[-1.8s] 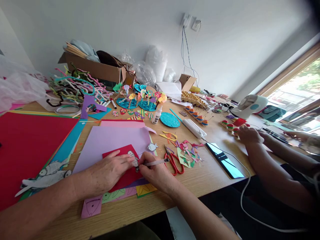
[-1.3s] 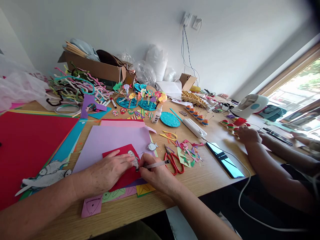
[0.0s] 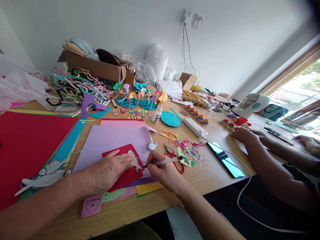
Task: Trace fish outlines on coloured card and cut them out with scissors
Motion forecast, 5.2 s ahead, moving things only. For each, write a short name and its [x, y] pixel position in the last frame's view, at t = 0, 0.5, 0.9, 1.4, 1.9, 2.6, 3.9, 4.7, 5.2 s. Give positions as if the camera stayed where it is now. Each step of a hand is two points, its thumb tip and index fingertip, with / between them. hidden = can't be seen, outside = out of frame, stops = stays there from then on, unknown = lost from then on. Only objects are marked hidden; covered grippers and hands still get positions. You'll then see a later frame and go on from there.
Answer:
clear pen with black ends: [163, 161] [153, 162] [152, 162] [148, 159] [147, 158] [148, 160] [154, 167] [148, 160] [147, 161]
left hand: [123, 168]/[136, 167] [121, 167]/[136, 166] [126, 161]/[136, 168] [123, 159]/[133, 165] [121, 159]/[131, 163] [121, 159]/[132, 163] [124, 156]/[133, 164] [118, 156]/[130, 166] [119, 156]/[130, 166]
right hand: [149, 168]/[148, 169] [142, 167]/[141, 167] [142, 168]/[139, 168] [139, 166]/[136, 166] [137, 164]/[134, 164] [137, 164]/[135, 164] [141, 160]/[139, 161] [136, 163]/[134, 163] [135, 163]/[133, 163]

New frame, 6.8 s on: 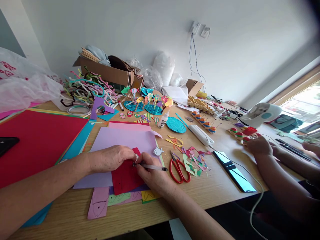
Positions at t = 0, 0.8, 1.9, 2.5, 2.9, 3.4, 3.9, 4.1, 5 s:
clear pen with black ends: [151, 167] [154, 166] [156, 162] [171, 189] [169, 196] [171, 197] [169, 194] [168, 193] [175, 193]
long white paper fish template: [137, 160] [137, 160] [137, 160] [140, 164] [140, 164] [137, 152] [65, 158] [58, 167] hidden
left hand: [127, 158]/[136, 167] [126, 159]/[135, 170] [126, 159]/[136, 169] [133, 154]/[142, 156] [133, 163]/[140, 161] [129, 148]/[133, 151] [58, 152]/[68, 155] [47, 163]/[57, 167] [155, 148]/[155, 146]
right hand: [139, 166]/[137, 167] [142, 168]/[139, 169] [144, 163]/[143, 164] [157, 175]/[153, 176] [157, 181]/[153, 181] [158, 180]/[153, 181] [156, 181]/[153, 181] [155, 181]/[152, 182] [160, 177]/[156, 178]

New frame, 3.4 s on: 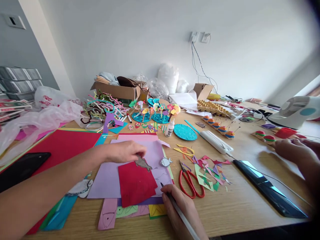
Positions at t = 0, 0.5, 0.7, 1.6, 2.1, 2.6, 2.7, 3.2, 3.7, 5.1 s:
clear pen with black ends: [181, 214] [177, 210] [177, 210] [185, 210] [184, 208] [180, 207] [180, 207] [179, 206] [178, 206] [165, 203]
long white paper fish template: [142, 163] [81, 169] [76, 178] hidden hidden hidden hidden [78, 182] [78, 182] hidden
small round paper fish template: [166, 162] [166, 162] [166, 162] [166, 162] [166, 163] [168, 164] [168, 163] [109, 158] hidden hidden
left hand: [135, 159]/[139, 162] [76, 165]/[84, 167] [68, 174]/[76, 177] [162, 159]/[162, 157] [169, 159]/[168, 155] [171, 165]/[171, 160] [173, 165]/[172, 161] [110, 155]/[113, 158] [93, 170]/[100, 168] [124, 169]/[127, 167]
right hand: [165, 193]/[160, 195] [163, 194]/[160, 195] [162, 194]/[160, 195] [167, 191]/[163, 192] [167, 191]/[164, 193] [166, 193]/[162, 195] [167, 194]/[162, 195] [164, 191]/[162, 195] [163, 192]/[161, 196] [158, 197]/[150, 186]

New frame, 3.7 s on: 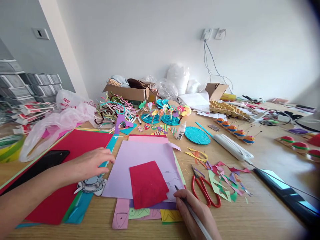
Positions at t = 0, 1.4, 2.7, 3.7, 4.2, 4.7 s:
clear pen with black ends: [193, 215] [177, 209] [164, 164] [165, 165] [162, 166] [161, 170]
small red card: [148, 184] [149, 185] [149, 178] [151, 166] stops
left hand: [108, 169]/[113, 168] [136, 170]/[138, 169] [138, 163]/[146, 160] [133, 157]/[140, 162] [128, 169]/[143, 172] [127, 173]/[145, 175]
right hand: [177, 198]/[174, 201] [170, 202]/[162, 189] [161, 160]/[154, 153] [154, 165]/[152, 164] [153, 168]/[149, 165] [151, 169]/[147, 167]

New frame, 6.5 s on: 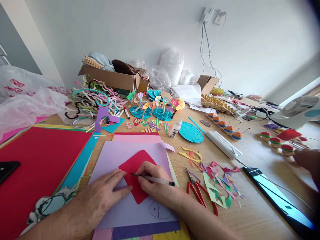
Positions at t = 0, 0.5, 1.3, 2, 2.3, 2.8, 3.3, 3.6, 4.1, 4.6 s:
left hand: [110, 188]/[132, 187] [112, 189]/[133, 187] [113, 189]/[133, 187] [114, 190]/[133, 187] [116, 188]/[133, 187] [119, 192]/[133, 188] [118, 190]/[132, 187] [114, 189]/[132, 187] [118, 190]/[132, 187] [118, 191]/[131, 185]
right hand: [142, 179]/[138, 178] [140, 179]/[136, 178] [144, 179]/[140, 179] [145, 181]/[141, 181] [146, 183]/[142, 183] [144, 179]/[140, 179] [142, 180]/[138, 180] [146, 183]/[142, 183] [144, 183]/[140, 182] [143, 183]/[139, 183]

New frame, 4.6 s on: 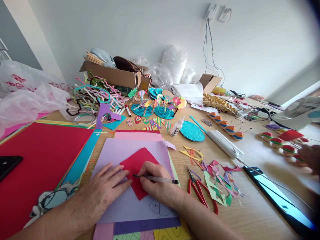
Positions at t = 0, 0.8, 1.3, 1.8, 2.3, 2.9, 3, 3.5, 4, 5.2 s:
clear pen with black ends: [157, 179] [156, 179] [156, 179] [156, 179] [156, 180] [157, 179] [156, 179] [156, 179] [156, 179] [177, 165]
left hand: [119, 187]/[132, 182] [116, 186]/[134, 181] [116, 185]/[134, 181] [116, 186]/[134, 182] [116, 187]/[134, 181] [115, 187]/[134, 181] [115, 187]/[134, 181] [115, 186]/[135, 180] [115, 183]/[134, 181] [108, 172]/[128, 166]
right hand: [144, 180]/[140, 180] [144, 180]/[140, 180] [144, 180]/[140, 180] [144, 180]/[140, 180] [144, 179]/[139, 180] [144, 179]/[139, 180] [143, 179]/[139, 180] [144, 179]/[139, 180] [144, 179]/[139, 180] [165, 159]/[161, 158]

